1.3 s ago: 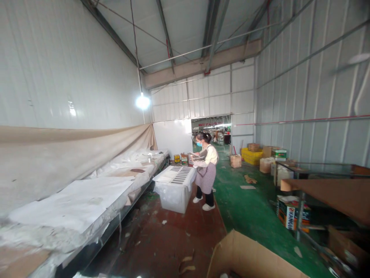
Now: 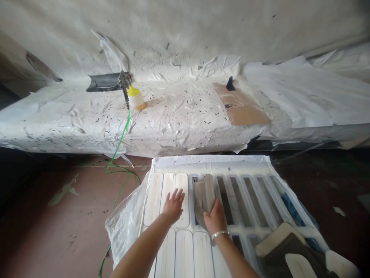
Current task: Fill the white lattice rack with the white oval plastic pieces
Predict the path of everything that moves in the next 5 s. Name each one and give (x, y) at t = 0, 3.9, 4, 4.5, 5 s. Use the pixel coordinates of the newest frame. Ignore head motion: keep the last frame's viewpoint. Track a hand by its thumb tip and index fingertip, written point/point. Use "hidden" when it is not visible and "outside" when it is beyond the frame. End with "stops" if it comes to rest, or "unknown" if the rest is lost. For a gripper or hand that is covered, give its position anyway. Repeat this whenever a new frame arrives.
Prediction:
white oval piece with dark sleeve: (205, 199) (198, 197) stops
white oval piece with dark sleeve: (282, 250) (255, 223) (237, 204) (220, 197) (210, 198)
left hand: (181, 212)/(184, 194) (190, 218)/(199, 209) (191, 216)/(199, 207) (199, 214)/(202, 205) (208, 200)/(205, 205)
right hand: (207, 211)/(218, 199) (269, 236)/(270, 218) (252, 215)/(259, 202) (219, 211)/(232, 200) (217, 206)/(219, 201)

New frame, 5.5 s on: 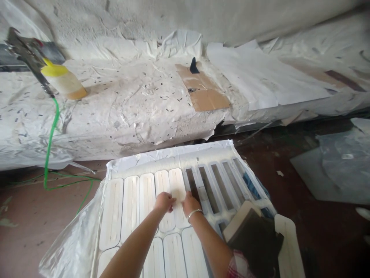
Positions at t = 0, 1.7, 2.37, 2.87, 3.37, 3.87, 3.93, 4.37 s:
white oval piece with dark sleeve: (252, 236) (230, 252) (220, 219) (209, 201) (212, 194) (244, 223) (251, 223) (222, 195)
left hand: (174, 200)/(172, 205) outside/(249, 274) (192, 215)/(192, 201) (188, 200)/(190, 196) (192, 203)/(193, 197) (197, 217)/(198, 206) (203, 225)/(203, 210) (192, 209)/(195, 213)
right hand: (184, 203)/(186, 197) (253, 233)/(248, 228) (220, 202)/(225, 209) (206, 187)/(210, 191) (207, 183)/(210, 186) (242, 202)/(243, 207) (250, 206)/(249, 209) (227, 186)/(230, 192)

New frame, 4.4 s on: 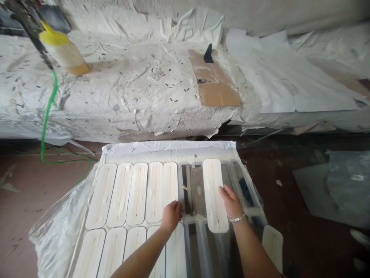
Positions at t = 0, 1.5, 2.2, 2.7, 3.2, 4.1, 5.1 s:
white oval piece with dark sleeve: (214, 195) (188, 192) (187, 190) (186, 190) (184, 187) (185, 190) (185, 190)
white oval piece with dark sleeve: (273, 247) (273, 247) (273, 247) (273, 247) (273, 247) outside (212, 268)
left hand: (181, 204)/(183, 209) (182, 193)/(180, 200) (182, 193)/(180, 199) (180, 192)/(177, 196) (183, 209)/(186, 190) (184, 230)/(190, 218) outside/(186, 274)
right hand: (220, 188)/(223, 195) (192, 184)/(195, 189) (192, 188)/(193, 190) unknown

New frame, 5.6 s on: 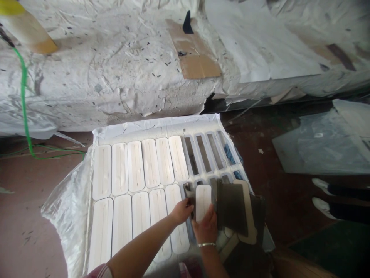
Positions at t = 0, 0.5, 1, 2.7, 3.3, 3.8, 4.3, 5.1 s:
white oval piece with dark sleeve: (203, 204) (195, 197) (192, 211) (202, 213) (220, 216) stops
white oval piece with dark sleeve: (237, 208) (237, 208) (237, 208) (237, 208) (241, 211) (245, 235) (224, 206) (220, 213)
right hand: (196, 215)/(211, 203) (189, 208)/(204, 197) (199, 216)/(200, 214) unknown

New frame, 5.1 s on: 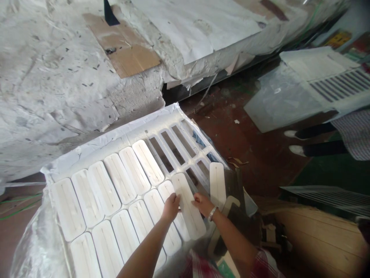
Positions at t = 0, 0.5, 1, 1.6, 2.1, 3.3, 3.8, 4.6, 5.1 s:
white oval piece with dark sleeve: (188, 205) (189, 200) (191, 198) stops
white oval piece with dark sleeve: (230, 212) (230, 212) (230, 212) (250, 233) (295, 261) (185, 138) (173, 143) (159, 149) (163, 148)
left hand: (179, 195)/(180, 200) (175, 192)/(175, 193) (179, 195)/(176, 181) (185, 206)/(183, 189) (237, 247)/(228, 226) (176, 152)/(176, 158) unknown
right hand: (192, 202)/(193, 203) (194, 197)/(195, 198) (194, 197)/(194, 195) (233, 224)/(239, 222) (257, 244)/(251, 236) unknown

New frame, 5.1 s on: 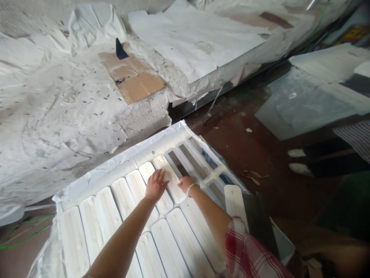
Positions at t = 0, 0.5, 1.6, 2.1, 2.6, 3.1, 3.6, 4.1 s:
white oval piece with dark sleeve: (236, 207) hidden (282, 242) (258, 227) (241, 217) (256, 224) (226, 213) (210, 211)
left hand: (169, 181)/(165, 171) (177, 188)/(170, 172) (184, 200)/(186, 191) (160, 163)/(156, 155) (165, 161)/(158, 156) (188, 199)/(187, 188) (191, 200)/(192, 189) (202, 201)/(199, 203)

